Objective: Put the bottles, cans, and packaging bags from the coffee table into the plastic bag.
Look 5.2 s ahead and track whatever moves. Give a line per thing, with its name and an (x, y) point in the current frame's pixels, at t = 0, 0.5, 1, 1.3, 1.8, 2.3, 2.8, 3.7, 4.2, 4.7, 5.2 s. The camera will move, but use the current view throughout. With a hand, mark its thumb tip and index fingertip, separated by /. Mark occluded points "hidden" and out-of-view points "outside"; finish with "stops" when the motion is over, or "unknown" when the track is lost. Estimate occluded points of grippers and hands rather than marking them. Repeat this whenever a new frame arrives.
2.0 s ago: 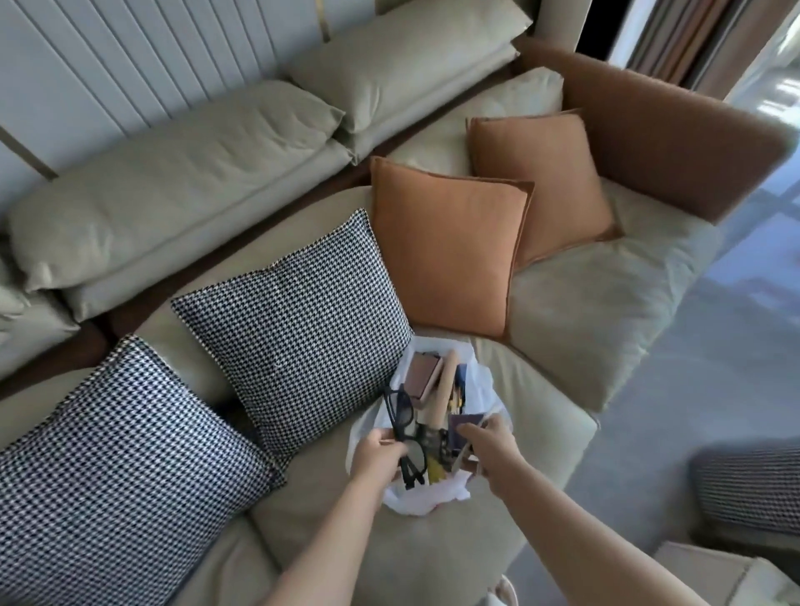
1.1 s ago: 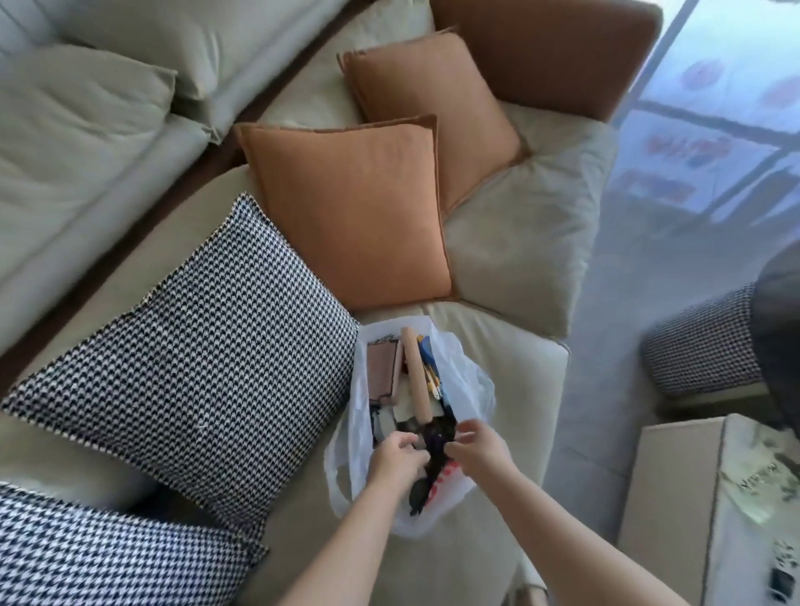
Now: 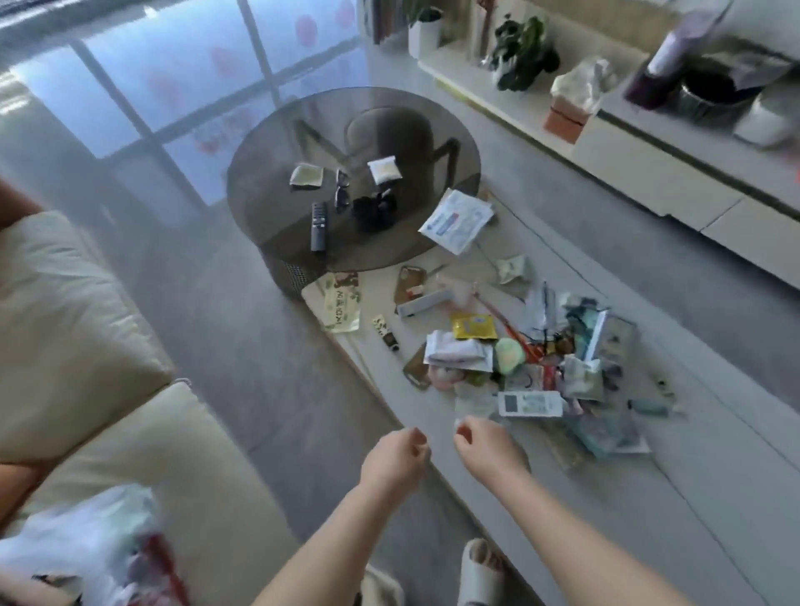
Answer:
white remote control: (530, 404) (530, 404) (530, 404) (530, 404) (540, 402) (555, 402) (488, 410) outside outside outside outside
pale soft tissue packet: (582, 377) (582, 377) (582, 377) (582, 377) (580, 385) (599, 403) (548, 399) (144, 507) outside outside outside
left hand: (427, 440)/(426, 440) (592, 440)/(584, 437) (561, 410)/(557, 396) (546, 405)/(540, 382) (547, 406)/(528, 390) (564, 395)/(546, 393) (495, 409)/(484, 408) (58, 595)/(66, 577) outside outside (141, 559)/(150, 541)
right hand: (458, 428)/(459, 434) (656, 452)/(650, 453) (630, 418)/(628, 420) (602, 388)/(610, 379) (588, 387)/(614, 382) (607, 401)/(622, 402) (563, 397)/(562, 387) (123, 520)/(136, 503) (40, 598)/(27, 588) (79, 579)/(76, 573) (172, 514)/(178, 504)

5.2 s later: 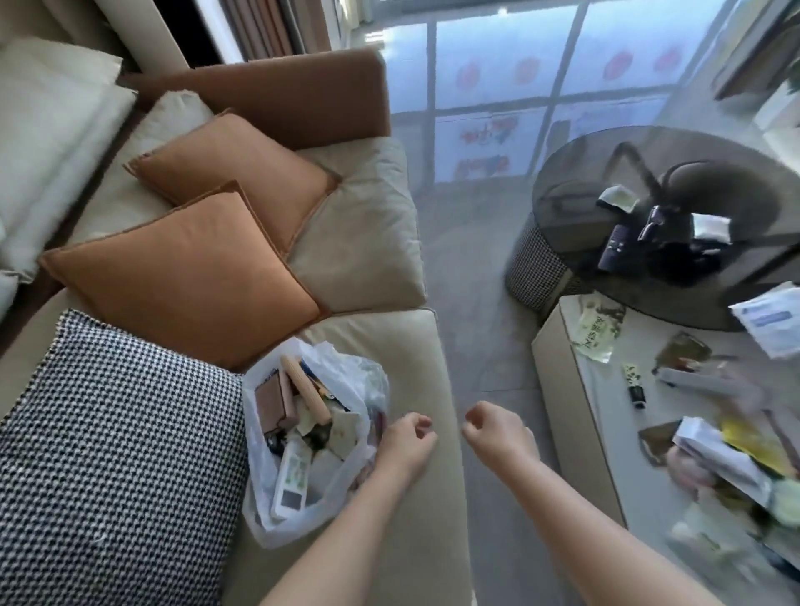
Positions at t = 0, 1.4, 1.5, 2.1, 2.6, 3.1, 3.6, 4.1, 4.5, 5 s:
left hand: (431, 434)/(431, 423) outside outside outside outside outside outside outside outside outside
right hand: (470, 417)/(465, 411) outside outside outside outside outside outside outside outside outside

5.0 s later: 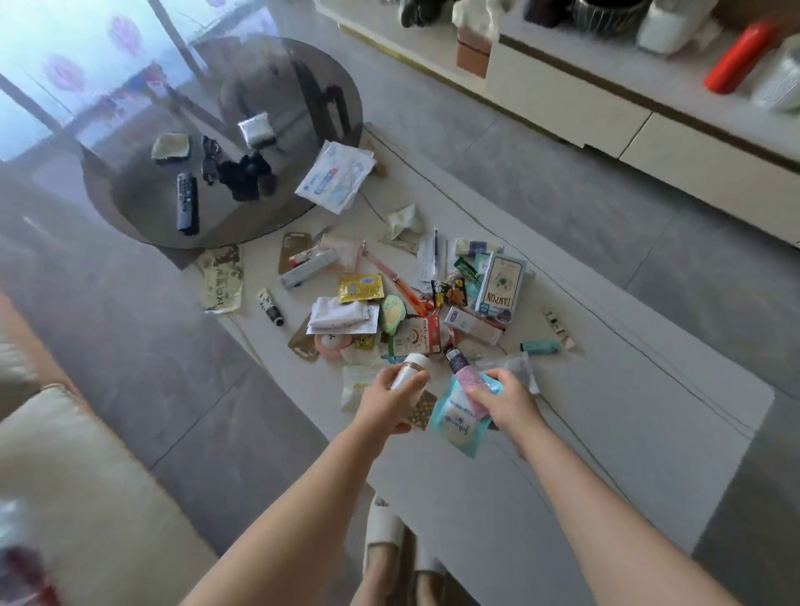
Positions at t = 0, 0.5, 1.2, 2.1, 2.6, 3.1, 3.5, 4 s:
small clear bottle with white cap: (410, 374) (54, 457) outside outside hidden hidden hidden hidden
pink tube with black cap: (466, 376) (249, 377) outside (2, 587) (54, 560) stops
teal Johnson's sachet: (464, 415) (222, 438) outside outside outside stops
patterned pocket tissue pack: (421, 409) outside outside outside outside outside hidden hidden
white plastic bag: (22, 562) (22, 562) (22, 562) (22, 562) (26, 595) (4, 592) outside outside
left hand: (425, 373)/(411, 367) (47, 464)/(55, 437) outside outside outside outside outside outside
right hand: (465, 386)/(474, 378) (182, 442)/(208, 400) outside outside outside outside outside outside

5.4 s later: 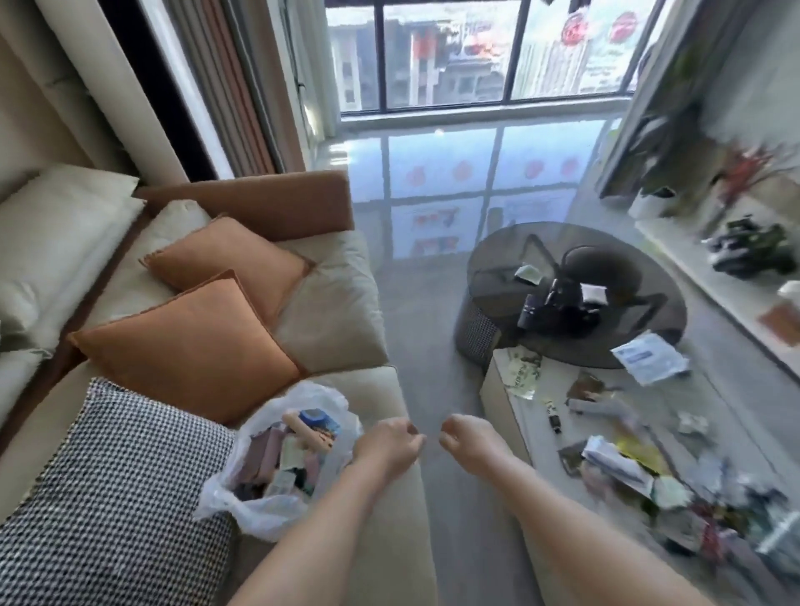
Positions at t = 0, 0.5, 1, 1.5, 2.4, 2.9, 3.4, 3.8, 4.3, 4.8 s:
pink and white small box: hidden (756, 567) (756, 567) (756, 567) (759, 573) (776, 600) outside outside outside outside
left hand: (424, 432)/(416, 433) (708, 561)/(684, 557) outside outside (757, 577)/(760, 553) outside/(769, 579) outside outside outside outside
right hand: (441, 432)/(442, 438) (734, 573)/(719, 566) outside outside outside outside outside outside outside outside

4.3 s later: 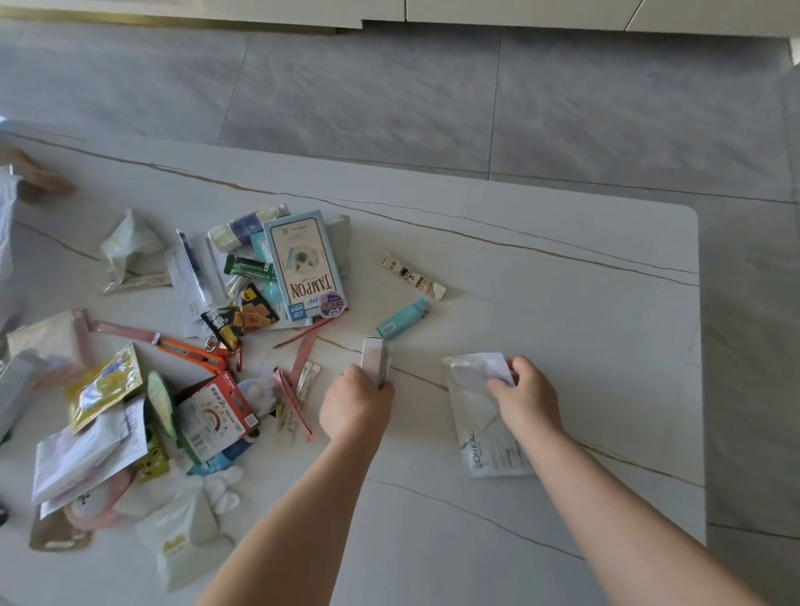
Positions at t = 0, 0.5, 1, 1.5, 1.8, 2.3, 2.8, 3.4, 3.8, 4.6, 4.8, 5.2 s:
pink and white small box: (374, 369) (337, 386) (317, 404) (219, 528) outside hidden hidden hidden hidden hidden hidden hidden
white L'Oreal pouch: (489, 415) (404, 353) (404, 381) (354, 452) outside hidden hidden hidden hidden hidden hidden hidden
left hand: (384, 379)/(365, 383) (363, 379)/(352, 375) (341, 394)/(334, 391) (251, 514)/(253, 502) outside unknown
right hand: (496, 377)/(496, 374) (397, 322)/(401, 304) (398, 350)/(413, 348) (347, 424)/(348, 419) outside unknown

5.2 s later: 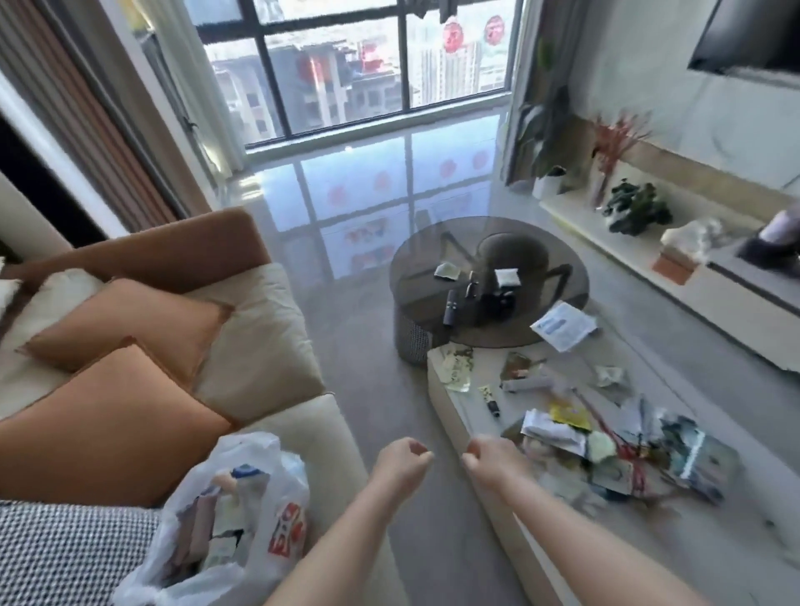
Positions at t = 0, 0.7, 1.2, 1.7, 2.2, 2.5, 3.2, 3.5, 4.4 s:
light blue tampon box: (710, 465) (710, 465) (710, 465) (710, 465) (713, 465) (710, 474) (665, 458) (653, 460) (646, 466)
slim cream patterned tube: (779, 537) (779, 537) (779, 537) (779, 537) (769, 523) (760, 522) (696, 506) (682, 506) (683, 514)
pink pen-like stick: hidden hidden hidden hidden (657, 519) (657, 519) (657, 519) (657, 519) (679, 510)
left hand: (431, 454)/(430, 455) (759, 531)/(764, 539) outside (741, 478)/(726, 469) (716, 477)/(687, 453) (717, 487)/(690, 461) (668, 465)/(654, 453) (656, 467)/(643, 456) (650, 472)/(637, 462)
right hand: (464, 450)/(462, 452) outside outside (794, 532)/(799, 532) (768, 523)/(785, 521) (767, 534)/(768, 526) (698, 507)/(705, 505) (686, 507)/(693, 514) (670, 511)/(690, 524)

